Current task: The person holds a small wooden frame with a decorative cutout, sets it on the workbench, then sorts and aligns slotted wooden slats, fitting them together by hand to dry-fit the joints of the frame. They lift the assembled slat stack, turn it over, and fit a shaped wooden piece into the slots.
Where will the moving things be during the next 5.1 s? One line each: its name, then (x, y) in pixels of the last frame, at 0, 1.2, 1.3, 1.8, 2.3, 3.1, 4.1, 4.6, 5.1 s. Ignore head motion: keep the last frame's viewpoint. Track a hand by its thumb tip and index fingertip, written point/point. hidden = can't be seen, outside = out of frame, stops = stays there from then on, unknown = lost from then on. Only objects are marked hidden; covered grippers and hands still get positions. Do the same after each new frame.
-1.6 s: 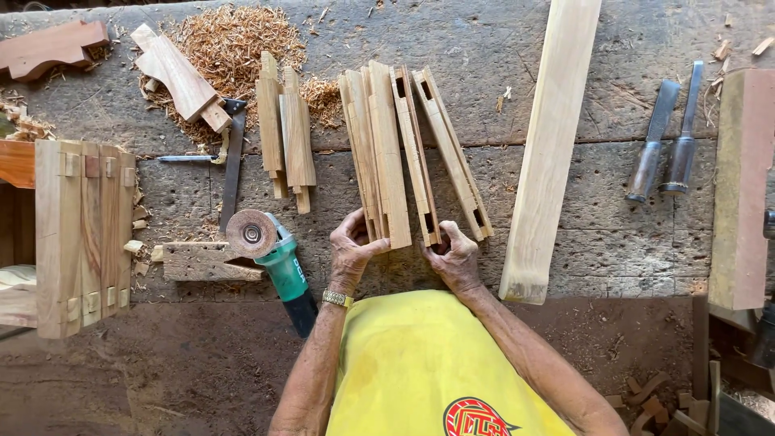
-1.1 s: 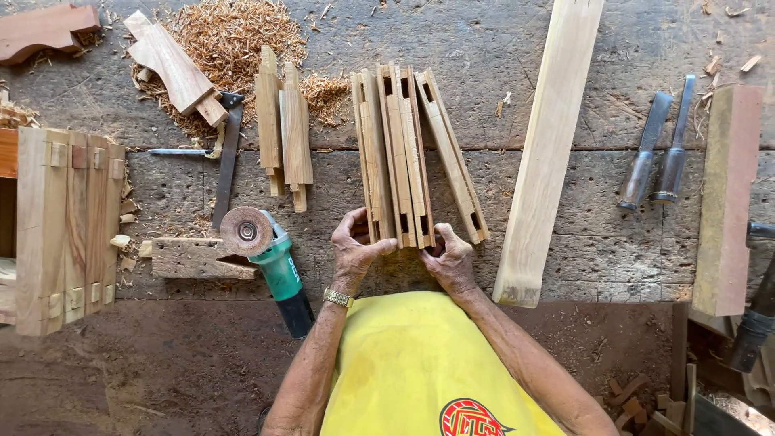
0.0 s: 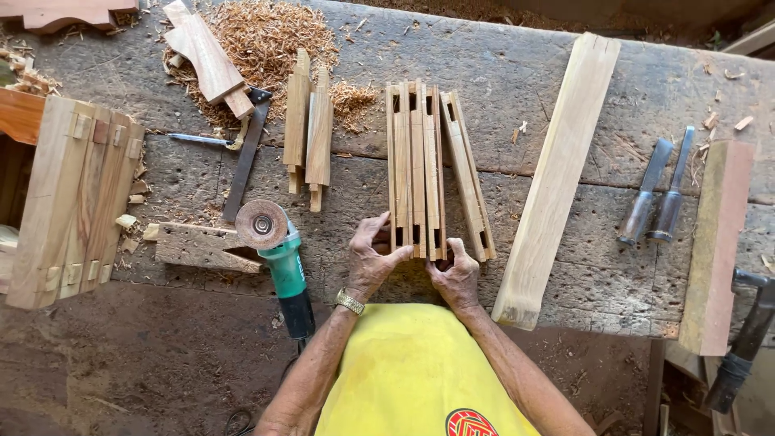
slotted wooden slat: (398, 170) (397, 178) (397, 178) (397, 178) (397, 178) (391, 174) (366, 192) (370, 185) (369, 185)
slotted wooden slat: (467, 176) (467, 176) (467, 176) (467, 176) (465, 179) (487, 223) (464, 218) (394, 187) (388, 191)
left hand: (414, 250)/(389, 213) (370, 214)/(356, 197) (371, 214)/(356, 195) (371, 215)/(355, 197) (382, 213)/(359, 196) (387, 190)/(388, 199) (358, 274)/(365, 270) (386, 289)/(363, 241) (397, 289)/(362, 224)
right hand: (427, 258)/(443, 243) (470, 270)/(492, 241) (469, 269)/(492, 241) (467, 270)/(489, 241) (463, 229)/(480, 205) (470, 263)/(486, 260) (455, 269)/(466, 258) (394, 233)/(407, 221) (445, 261)/(457, 239)

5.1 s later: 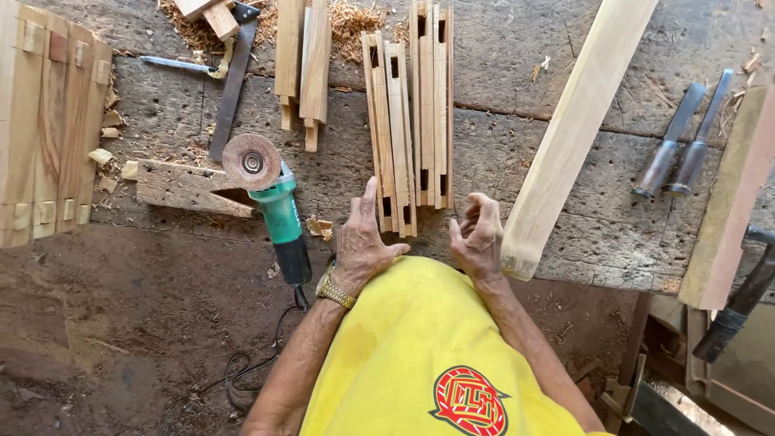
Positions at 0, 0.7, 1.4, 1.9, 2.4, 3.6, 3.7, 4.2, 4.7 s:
slotted wooden slat: (379, 132) (378, 129) (380, 133) (373, 125) (379, 124) (373, 108) stops
slotted wooden slat: (401, 139) (398, 132) (403, 134) (396, 129) (398, 133) (392, 110) stops
left hand: (406, 245)/(371, 175) (406, 231)/(376, 172) (410, 241)/(373, 180) (412, 150)/(364, 122) (410, 163)/(368, 121) (441, 209)/(421, 192) (442, 215)/(418, 181) (433, 225)/(414, 176) (426, 211)/(414, 178)
right hand: (456, 218)/(471, 196) (424, 208)/(444, 171) (436, 207)/(445, 176) (443, 209)/(453, 179) (431, 192)/(467, 160) (445, 218)/(457, 183) (442, 218)/(460, 179) (450, 214)/(460, 173) (446, 213)/(457, 180)

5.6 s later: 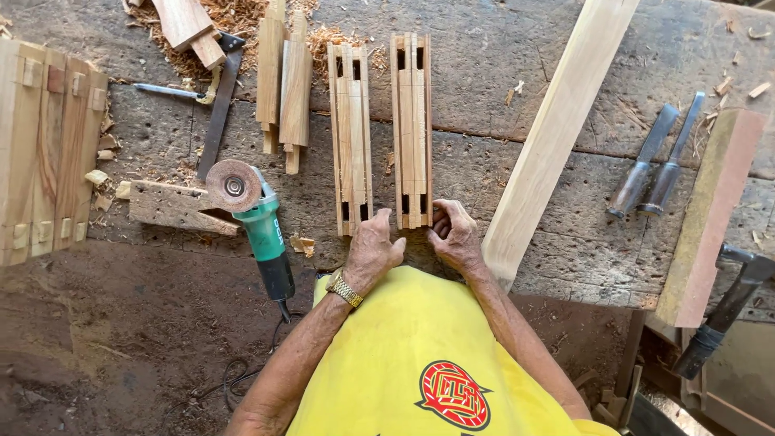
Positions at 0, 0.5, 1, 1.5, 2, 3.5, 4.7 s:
left hand: (403, 241)/(390, 211) (400, 237)/(390, 217) (400, 231)/(392, 209) (399, 230)/(395, 208) (401, 232)/(395, 214) (371, 171)/(326, 134) (365, 164)/(321, 129)
right hand: (426, 229)/(433, 204) (428, 227)/(435, 204) (427, 228)/(435, 203) (425, 232)/(432, 206) (426, 232)/(433, 205) (445, 200)/(437, 200) (444, 199)/(438, 197)

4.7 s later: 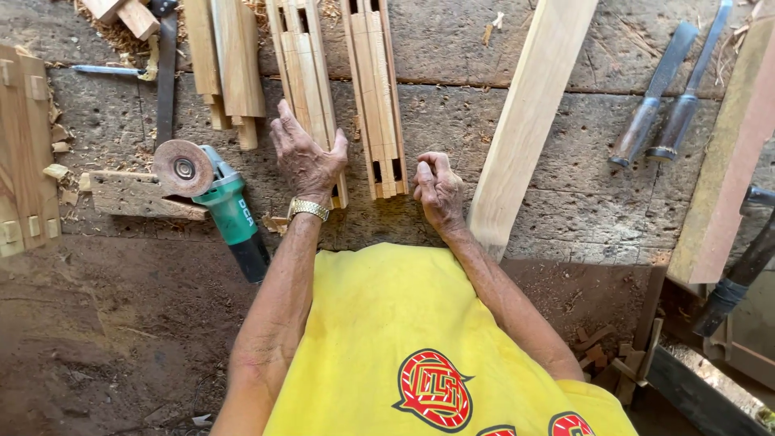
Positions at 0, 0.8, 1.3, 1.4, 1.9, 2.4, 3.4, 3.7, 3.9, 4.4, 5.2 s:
left hand: (340, 132)/(283, 97) (345, 129)/(281, 102) (347, 130)/(282, 103) (347, 129)/(281, 103) (348, 125)/(281, 100) (348, 120)/(282, 98) (329, 111)/(284, 99) stops
right hand: (425, 164)/(419, 162) (425, 168)/(419, 168) (423, 167)/(418, 166) (424, 166)/(419, 166) (424, 165)/(419, 165) (423, 165)/(419, 164) (425, 163)/(421, 162) (427, 164)/(420, 163) (428, 164)/(421, 163) (427, 165)/(421, 164) (409, 149)/(419, 135)

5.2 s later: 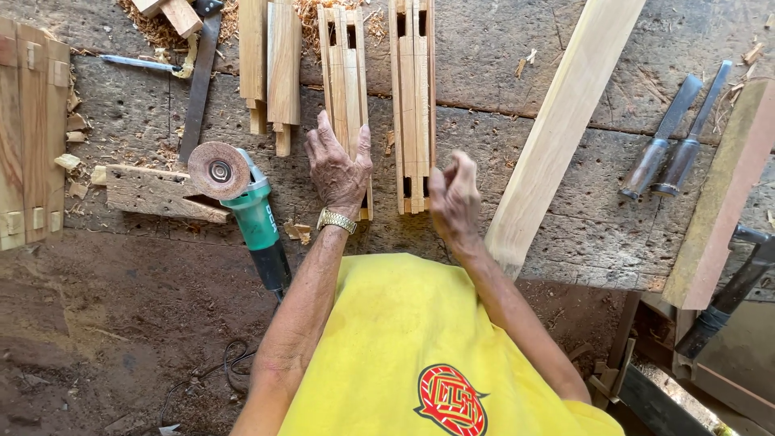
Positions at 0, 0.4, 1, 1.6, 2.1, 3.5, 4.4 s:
slotted wooden slat: (403, 105) (402, 108) (538, 131) (521, 123) (445, 121) (444, 141) (444, 141)
slotted wooden slat: (425, 104) (426, 106) (504, 130) (486, 128) (468, 120) (454, 139) (458, 142)
right hand: (442, 168)/(451, 155) (382, 141)/(434, 71) (555, 166)/(502, 140) (537, 164)/(484, 140) (440, 148)/(483, 104) (480, 329)/(489, 324) (434, 224)/(458, 213)

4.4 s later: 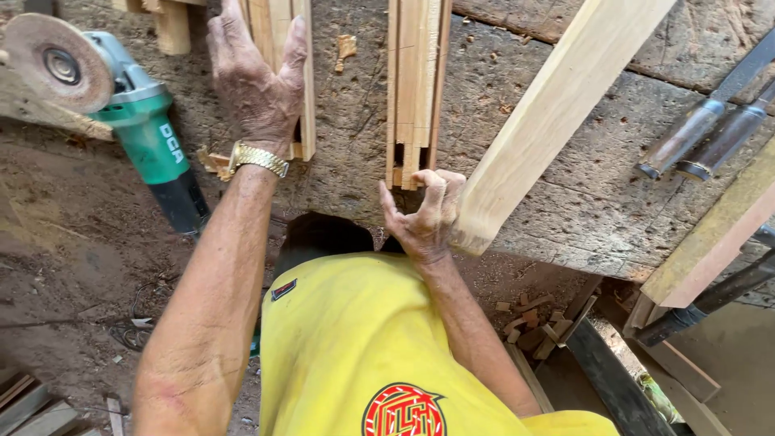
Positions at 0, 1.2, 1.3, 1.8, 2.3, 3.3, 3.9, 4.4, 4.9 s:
slotted wooden slat: (402, 67) (438, 145) (471, 146) (659, 281) (698, 357) (548, 215) (514, 154) (475, 133) (474, 137)
slotted wooden slat: (430, 67) (465, 126) (505, 126) (686, 223) (729, 267) (582, 135) (511, 192) (480, 164) (479, 173)
left hand: (298, 19)/outside (393, 88)/(468, 85) (429, 79)/(521, 84) (655, 143)/outside (642, 174)/outside (433, 128)/(526, 86) (391, 242)/(420, 148) (384, 239)/(413, 143) (376, 229)/(403, 132)
right hand: (386, 181)/(415, 171) (487, 262)/(527, 255) (513, 302)/(572, 298) outside outside (537, 340)/(604, 294) (421, 189)/(464, 168) (410, 159)/(464, 144) (397, 169)/(475, 140)

